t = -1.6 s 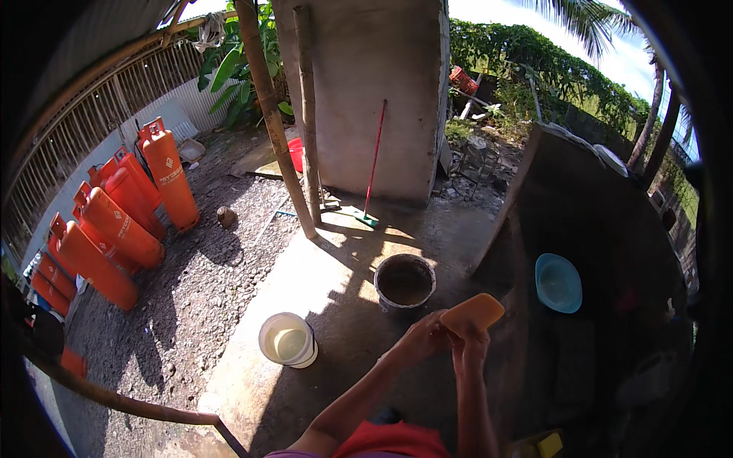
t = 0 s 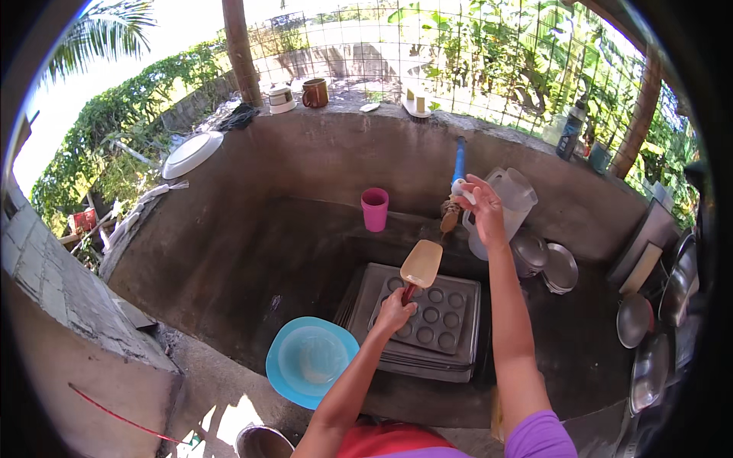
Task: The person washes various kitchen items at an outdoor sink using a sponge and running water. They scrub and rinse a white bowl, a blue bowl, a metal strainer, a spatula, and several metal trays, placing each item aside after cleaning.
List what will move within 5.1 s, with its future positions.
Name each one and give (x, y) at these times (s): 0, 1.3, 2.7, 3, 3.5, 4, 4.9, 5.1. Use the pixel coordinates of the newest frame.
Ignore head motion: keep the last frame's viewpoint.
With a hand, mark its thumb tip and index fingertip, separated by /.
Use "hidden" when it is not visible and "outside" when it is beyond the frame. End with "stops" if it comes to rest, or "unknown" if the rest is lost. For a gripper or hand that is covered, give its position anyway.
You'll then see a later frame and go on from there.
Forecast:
spatula with red handle: (418, 271) (436, 270) (426, 235) (430, 237) (389, 207) (432, 261) stops
left hand: (414, 303)/(406, 291) (430, 284)/(429, 285) (429, 251)/(434, 247) (432, 232)/(435, 229) (401, 200)/(403, 209) (440, 270)/(440, 272) (440, 263)/(431, 256) (446, 267)/(444, 262)
right hand: (479, 187)/(469, 185) (442, 242)/(444, 242) (435, 244)/(437, 247) (434, 242)/(431, 247) (441, 294)/(444, 298) (433, 228)/(431, 220) (423, 227)/(434, 213) (433, 223)/(431, 225)

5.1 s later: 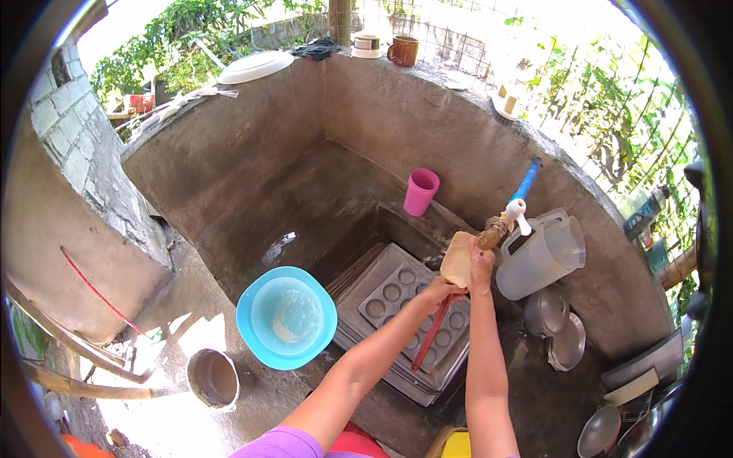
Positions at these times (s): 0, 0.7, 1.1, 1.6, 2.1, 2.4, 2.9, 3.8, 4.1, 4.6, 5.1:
spatula with red handle: (455, 275) (456, 268) (455, 257) (445, 251) (453, 265) (462, 265) (460, 259) (469, 263) (468, 263) (459, 256) (463, 265)
left hand: (463, 289)/(464, 281) (456, 292)/(450, 285) (454, 298)/(450, 291) (455, 289)/(453, 280) (462, 299)/(465, 292) (469, 289)/(470, 270) (467, 285)/(471, 273) (472, 291)/(473, 285) (472, 273)/(471, 279) (450, 285)/(454, 268) (454, 292)/(456, 274)
right hand: (471, 238)/(468, 238) (466, 248)/(478, 238) (469, 246)/(480, 238) (463, 237)/(480, 228) (475, 247)/(488, 247) (473, 254)/(492, 249) (490, 253)/(490, 243) (532, 248)/(527, 233) (528, 251)/(528, 233) (480, 256)/(484, 241) (471, 239)/(474, 236)

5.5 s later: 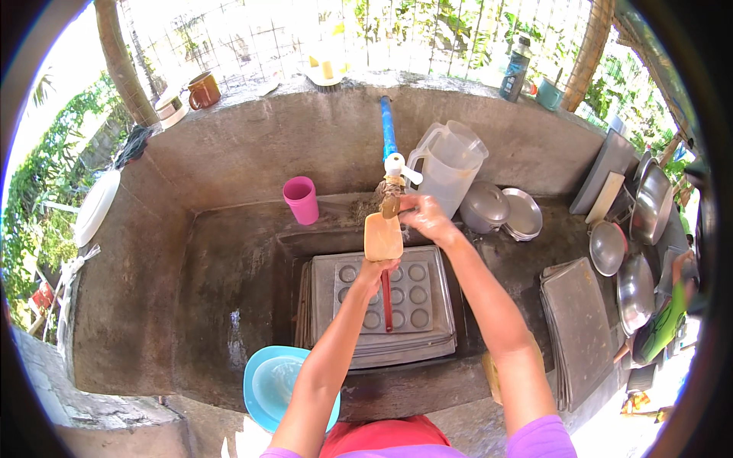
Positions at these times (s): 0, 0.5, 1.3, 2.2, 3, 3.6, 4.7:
spatula with red handle: (384, 248) (389, 239) (375, 294) (607, 268) (620, 264) (615, 284) (615, 284)
white tap handle: (407, 172) (400, 173) (383, 166) stops
left hand: (396, 257)/(394, 248) (403, 249)/(400, 238) (355, 277)/(362, 275) (556, 315)/(551, 301) (576, 321)/(568, 312) (532, 308)/(528, 296) (436, 316)/(436, 308)
right hand: (398, 213)/(395, 205) (417, 179)/(409, 177) (415, 310)/(417, 299) (595, 321)/(593, 318) (606, 290)/(611, 283) (575, 298)/(574, 289) (436, 316)/(434, 325)

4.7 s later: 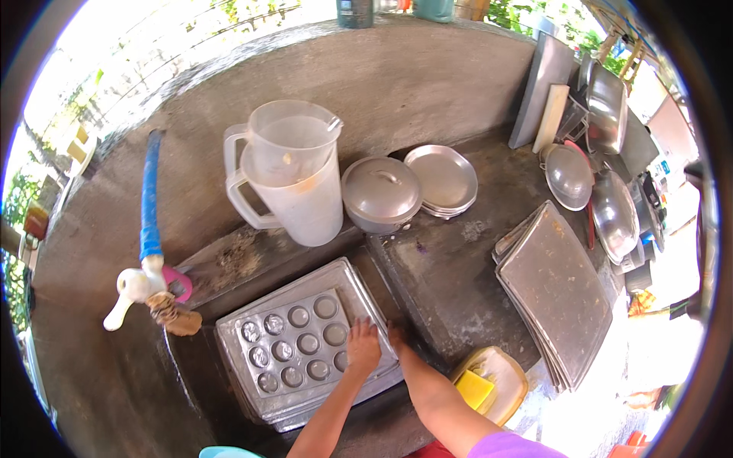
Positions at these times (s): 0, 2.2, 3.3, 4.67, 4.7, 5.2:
stack of baking trays with muffin tin: (304, 343) (309, 343) (314, 342) (294, 356) (294, 357) (277, 354)
metal baking tray: (558, 292) (558, 292) (558, 292) (548, 290) (548, 291) (539, 339)
left hand: (375, 339)/(374, 328) (402, 335)/(402, 322) (396, 351)/(389, 348) (384, 380)/(369, 377) (382, 382)/(367, 380) (365, 405)/(351, 403)
right hand: (385, 321)/(389, 327) (407, 341)/(410, 342) (401, 354)/(402, 355) (575, 361)/(570, 359) (577, 362)/(572, 360) (592, 423)/(591, 408)

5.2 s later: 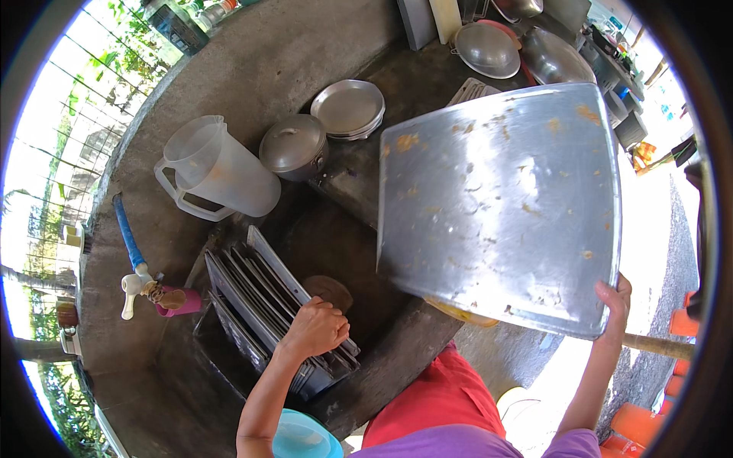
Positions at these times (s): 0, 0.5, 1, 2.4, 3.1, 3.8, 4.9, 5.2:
stack of baking trays with muffin tin: (266, 311) (263, 313) (264, 307) (269, 301) (267, 294) (291, 297) (294, 295) (293, 301)
metal baking tray: (498, 208) (345, 269) (343, 266) (352, 262) (340, 270) (361, 257) stops
metal baking tray: hidden (527, 160) (527, 160) (527, 160) (527, 160) (527, 160) (529, 151) (484, 184)
left hand: (348, 328)/(336, 330) (357, 333)/(350, 308) (369, 347)/(339, 333) (367, 347)/(356, 341) (373, 340)/(346, 329) (384, 297)/(366, 299) (389, 294)/(376, 295) (392, 293)/(384, 293)
right hand: (597, 285)/(593, 267) (385, 306)/(381, 302) (361, 336)/(349, 332) (321, 319)/(319, 311) (332, 251)/(332, 255) (565, 228)/(583, 223) (598, 222)/(598, 208) (608, 241)/(599, 217)

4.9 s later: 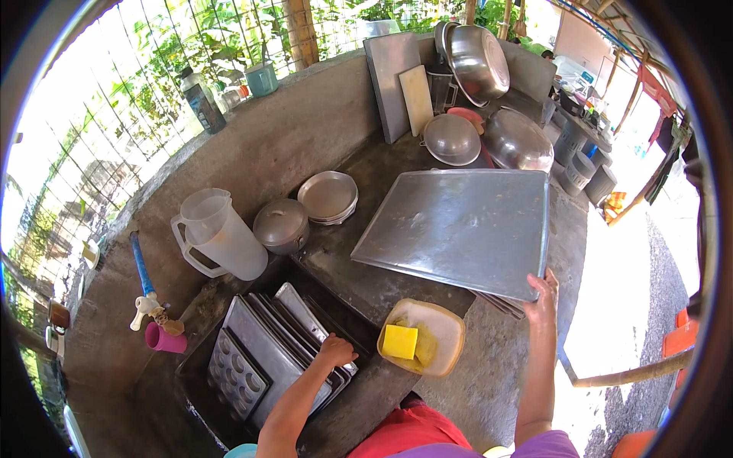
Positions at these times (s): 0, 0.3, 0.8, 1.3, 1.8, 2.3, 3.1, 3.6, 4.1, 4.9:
stack of baking trays with muffin tin: (273, 349) (271, 356) (284, 415) (283, 324) (290, 331) (287, 335) (269, 340) (273, 337) (274, 338) (265, 338)
metal baking tray: (464, 229) (423, 258) (294, 316) (252, 365) (251, 367) (251, 367) (236, 370) stops
metal baking tray: hidden hidden (478, 238) (478, 238) (478, 238) (489, 239) (305, 312) (327, 325) (327, 325) hidden
metal baking tray: hidden hidden hidden hidden hidden hidden (476, 238) (476, 238) (490, 241) (309, 305)
left hand: (356, 355)/(345, 356) (359, 354)/(352, 355) (358, 357)/(354, 352) (358, 361)/(350, 358) (357, 360)/(349, 358) (356, 364)/(348, 364) (340, 379)/(331, 379) (343, 374)/(337, 375) (346, 375)/(340, 375) (343, 385)/(334, 385)
right hand: (533, 277)/(534, 265) (538, 289)/(531, 272) (376, 323)/(367, 306) (286, 357)/(286, 341) (525, 296)/(538, 298) (550, 292)/(552, 280) (339, 335)/(337, 324) (521, 294)/(532, 298) (551, 305)/(553, 292) (348, 334)/(353, 323)

